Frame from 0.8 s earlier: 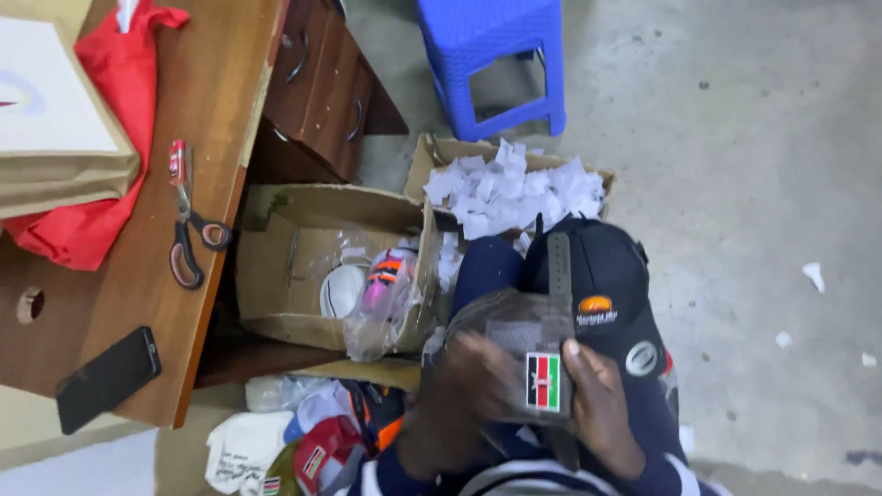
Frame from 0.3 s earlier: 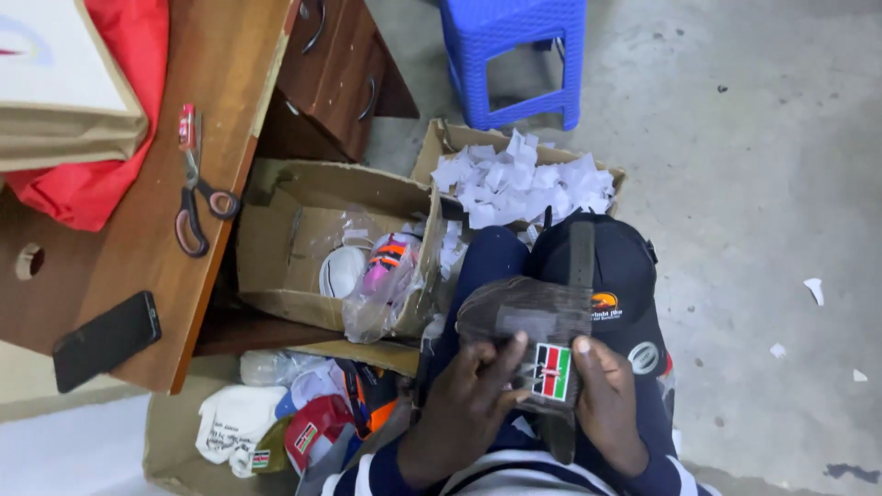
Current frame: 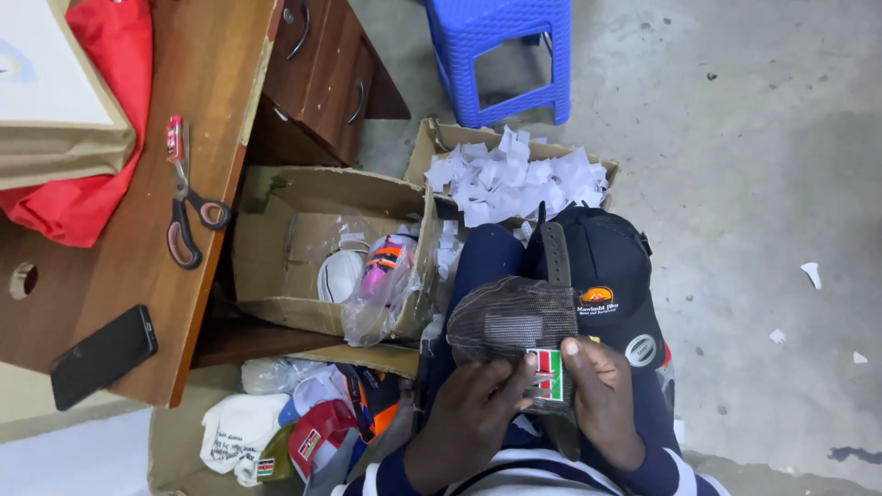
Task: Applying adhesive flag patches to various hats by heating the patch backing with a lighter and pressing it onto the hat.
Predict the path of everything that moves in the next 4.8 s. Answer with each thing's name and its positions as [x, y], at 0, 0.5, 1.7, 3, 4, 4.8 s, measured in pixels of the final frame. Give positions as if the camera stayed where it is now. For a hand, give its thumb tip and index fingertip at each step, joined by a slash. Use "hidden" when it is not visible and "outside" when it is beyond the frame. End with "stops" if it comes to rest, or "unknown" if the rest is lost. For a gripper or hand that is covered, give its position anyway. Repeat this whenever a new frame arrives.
left hand: [528, 397]/[530, 357] [514, 392]/[529, 367] [524, 396]/[530, 363] [516, 392]/[532, 362] [521, 389]/[530, 363] [509, 387]/[526, 365]
right hand: [569, 340]/[574, 382] [571, 341]/[558, 376] [572, 343]/[569, 385] [573, 341]/[556, 372] [574, 346]/[558, 378] [571, 347]/[555, 380]

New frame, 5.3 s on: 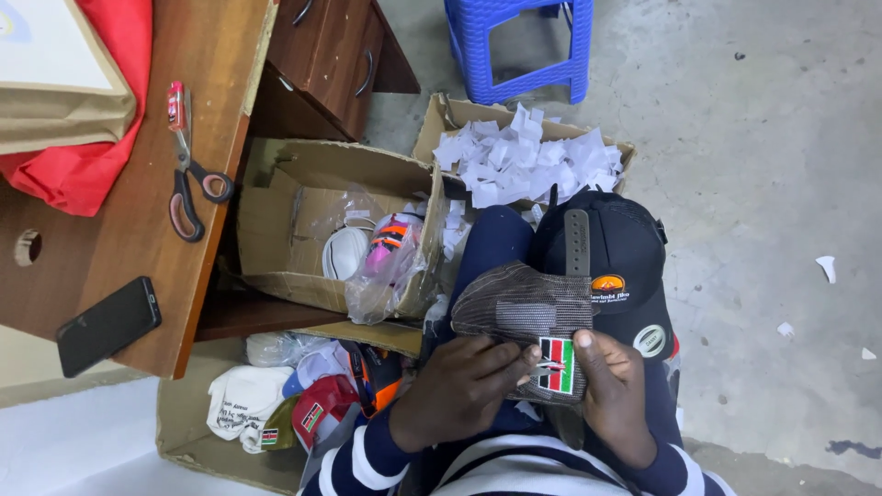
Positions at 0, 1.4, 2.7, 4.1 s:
camouflage mesh cap with flag patch: [528, 327] [533, 324] [547, 322] [613, 339]
small metal thread snips: [542, 368] hidden hidden [527, 347]
left hand: [517, 377]/[537, 353] [523, 381]/[531, 347] [522, 380]/[516, 320] [530, 362]/[519, 325]
right hand: [581, 335]/[561, 367] [595, 324]/[569, 352] [606, 290]/[577, 296] [672, 364]/[657, 325]

